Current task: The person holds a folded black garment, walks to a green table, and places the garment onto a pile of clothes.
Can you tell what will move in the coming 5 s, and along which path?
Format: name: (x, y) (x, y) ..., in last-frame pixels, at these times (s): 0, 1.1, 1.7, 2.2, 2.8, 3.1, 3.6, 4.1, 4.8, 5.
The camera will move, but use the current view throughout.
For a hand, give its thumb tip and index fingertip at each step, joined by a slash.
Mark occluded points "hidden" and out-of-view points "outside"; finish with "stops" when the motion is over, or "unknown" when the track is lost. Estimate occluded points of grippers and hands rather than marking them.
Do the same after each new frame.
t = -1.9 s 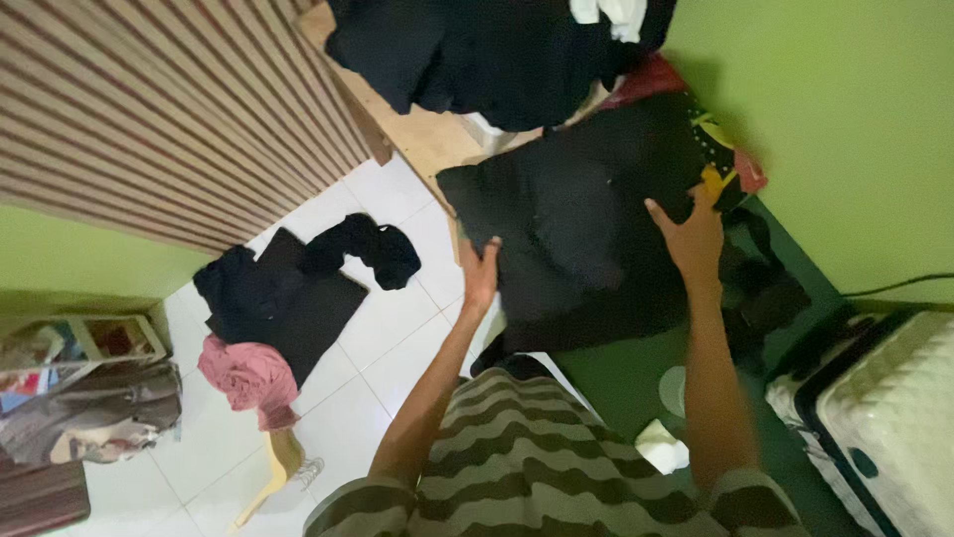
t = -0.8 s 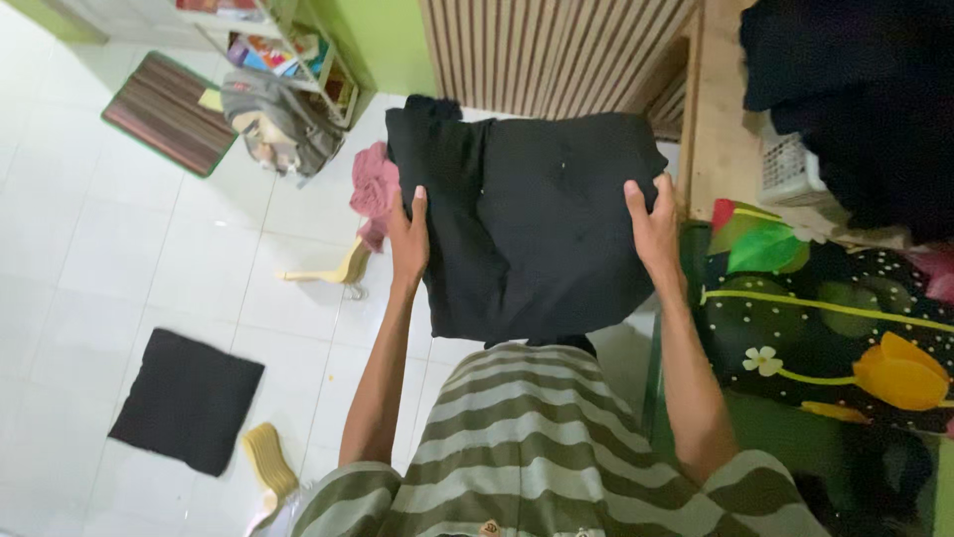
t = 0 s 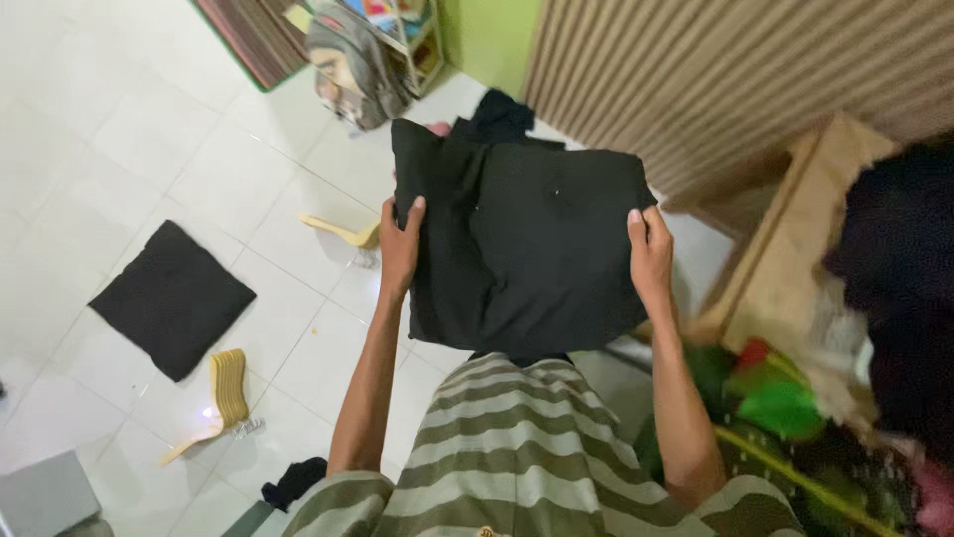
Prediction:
black square cushion: (522, 243) (411, 143) (278, 133) (127, 134) (48, 123) (7, 74) outside outside outside outside
left hand: (419, 198)/(409, 192) (283, 171)/(258, 156) (143, 158)/(124, 146) (2, 183)/outside outside outside outside outside outside outside
right hand: (635, 213)/(637, 228) (511, 76)/(529, 93) (379, 55)/(402, 70) (229, 49)/(251, 51) (132, 19)/(156, 30) outside outside outside outside outside

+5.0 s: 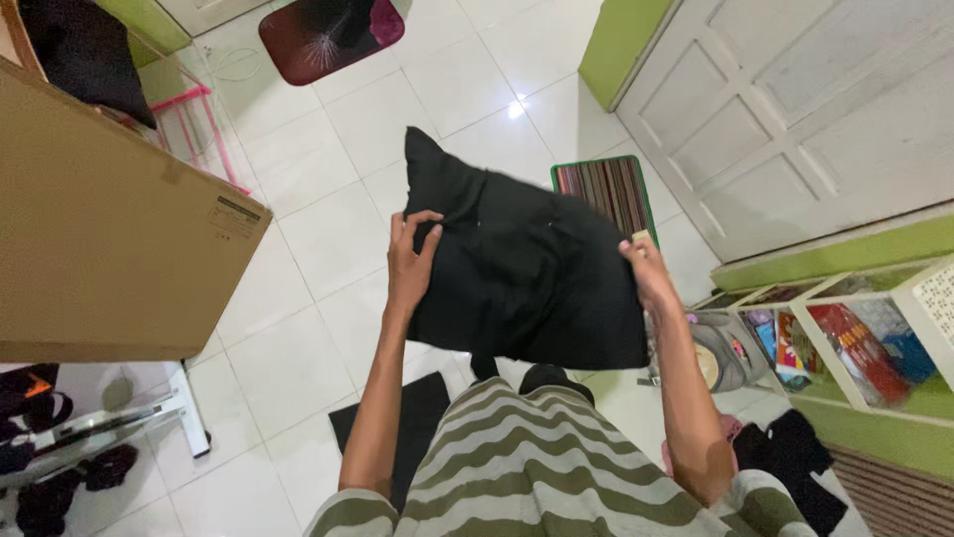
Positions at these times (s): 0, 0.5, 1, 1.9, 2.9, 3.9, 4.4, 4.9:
black square cushion: (525, 265) (501, 171) (500, 97) outside outside outside outside outside
left hand: (438, 225)/(437, 215) (397, 143)/(347, 117) (422, 61)/(405, 45) outside outside outside outside outside
right hand: (622, 243)/(627, 251) (615, 139)/(636, 126) (582, 74)/(592, 66) outside outside outside outside outside

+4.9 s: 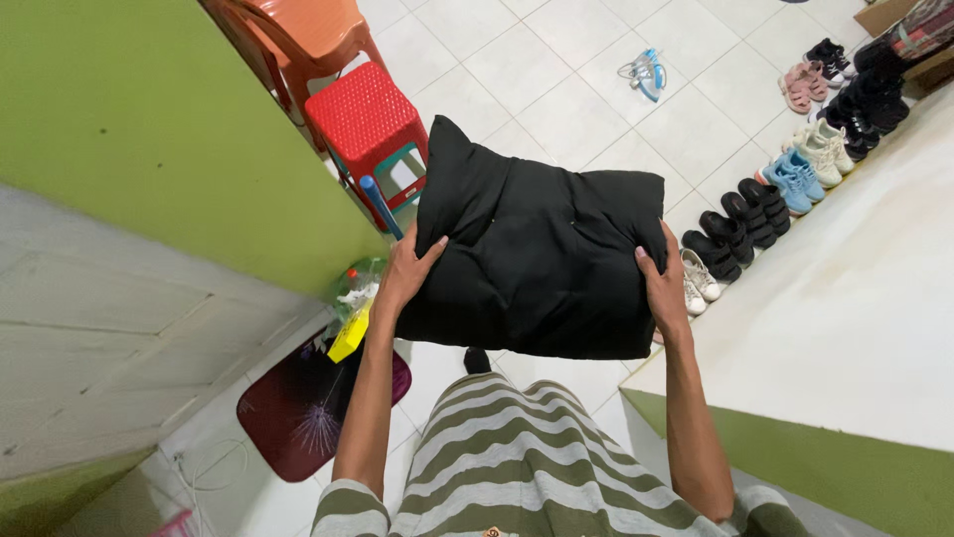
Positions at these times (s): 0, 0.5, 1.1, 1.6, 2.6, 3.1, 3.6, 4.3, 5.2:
black square cushion: (534, 254) (551, 252) (559, 156) (594, 152) (549, 31) outside outside outside outside
left hand: (446, 240)/(425, 213) (475, 214)/(461, 188) (488, 124)/(464, 98) (529, 91)/(513, 58) outside outside outside outside outside
right hand: (639, 251)/(657, 221) (646, 238)/(665, 216) (651, 119)/(667, 95) (696, 100)/(708, 84) outside outside outside outside outside

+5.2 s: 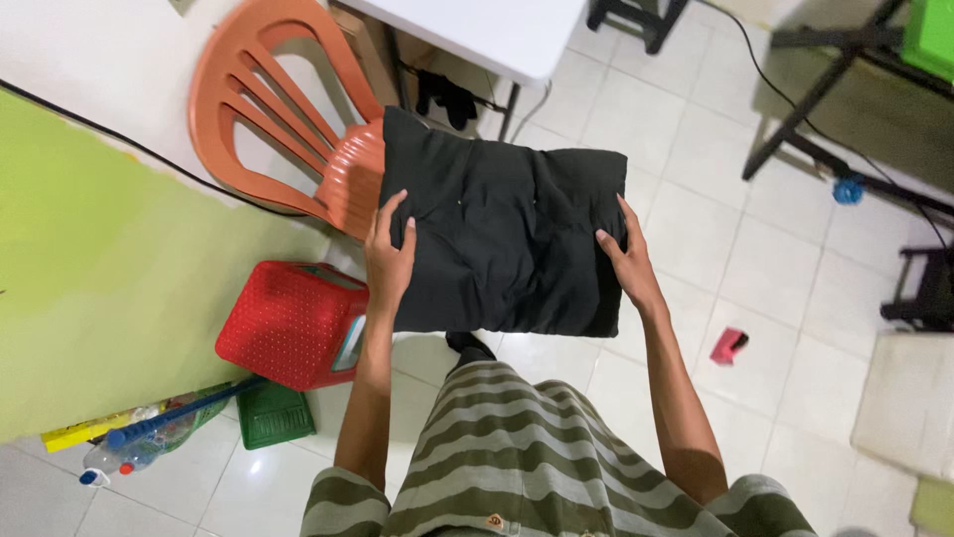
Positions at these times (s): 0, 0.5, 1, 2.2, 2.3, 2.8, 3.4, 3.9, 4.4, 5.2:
black square cushion: (504, 233) (470, 177) (416, 163) (399, 184) (399, 184) (399, 184) (399, 184) (399, 184) (399, 184) hidden
left hand: (410, 221)/(404, 194) (379, 197)/(354, 168) (361, 202)/(320, 187) (387, 216)/(384, 222) (382, 222)/(388, 235) (372, 313)/(395, 323) (382, 449)/(409, 444) (386, 535)/(415, 520) outside outside
right hand: (599, 234)/(617, 198) (569, 157)/(573, 111) (486, 80)/(462, 40) (416, 86)/(414, 94) (400, 91)/(404, 101) (340, 186)/(359, 187) (310, 308)/(328, 302) (296, 390)/(318, 370) (320, 479)/(336, 452) outside

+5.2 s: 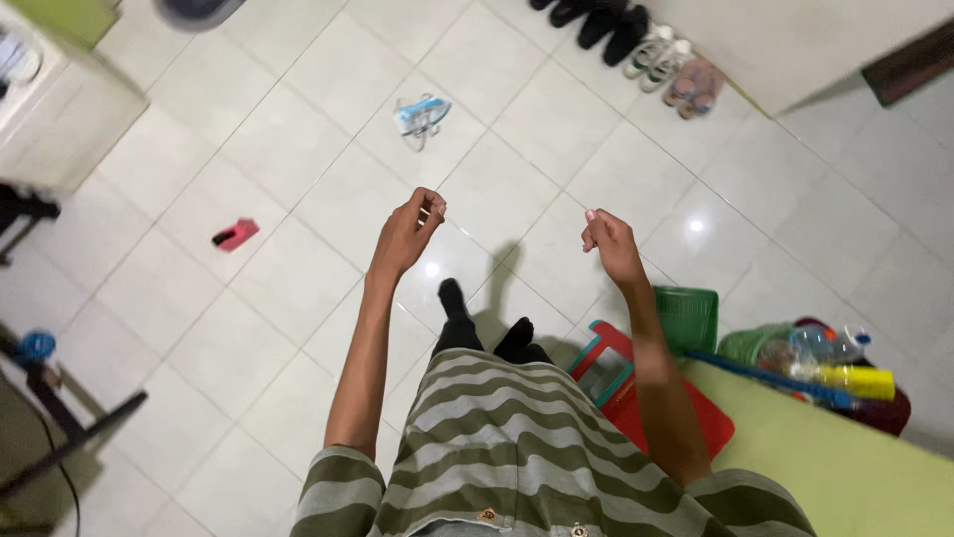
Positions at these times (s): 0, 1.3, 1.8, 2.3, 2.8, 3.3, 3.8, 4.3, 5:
blue and white clothes iron: (422, 115) (422, 115) (422, 115) (422, 115) (422, 115) (425, 119) (398, 74) outside outside
left hand: (443, 204)/(439, 208) (308, 116)/(300, 103) (335, 73)/(329, 57) (373, 95)/(369, 81) (389, 132)/(390, 124) (390, 153)/(393, 150) (400, 96)/(375, 60) (382, 6)/outside outside
right hand: (590, 210)/(590, 236) (452, 95)/(456, 90) (454, 66)/(459, 55) (445, 107)/(448, 85) (431, 130)/(434, 93) (435, 128)/(428, 113) (418, 94)/(412, 75) (416, 2)/outside outside

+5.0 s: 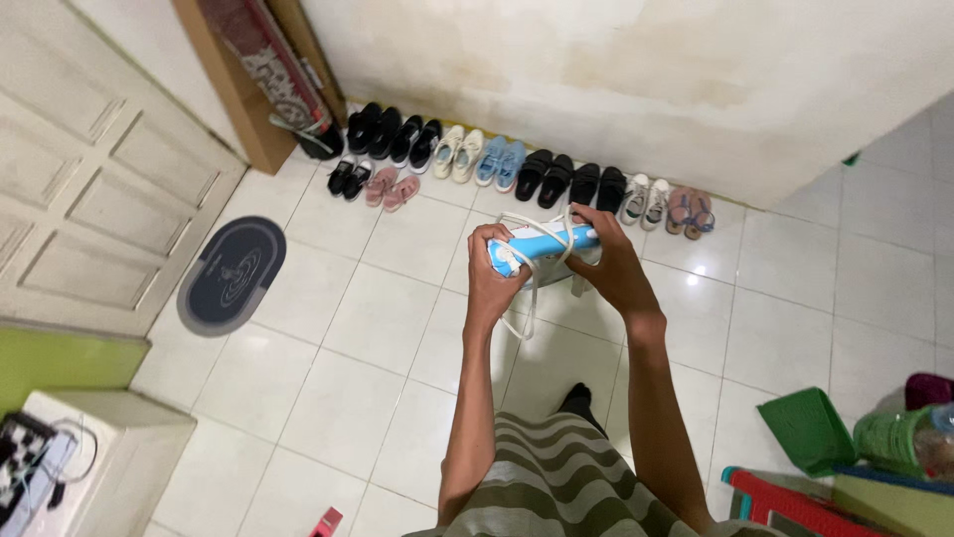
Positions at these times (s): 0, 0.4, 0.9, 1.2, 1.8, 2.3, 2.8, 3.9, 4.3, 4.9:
blue and white clothes iron: (543, 249) (622, 230) (691, 216) (735, 218) (789, 226) (870, 236) (946, 247) outside outside outside
left hand: (526, 266)/(506, 235) (603, 240)/(589, 206) (677, 220)/(668, 182) (723, 216)/(719, 177) (788, 216)/(792, 177) (859, 223)/(886, 181) (930, 224)/outside outside outside outside
right hand: (566, 263)/(573, 208) (635, 252)/(669, 200) (698, 244)/(750, 194) (749, 234)/(788, 209) (801, 240)/(835, 223) (881, 249)/(921, 244) (950, 270)/outside outside outside outside

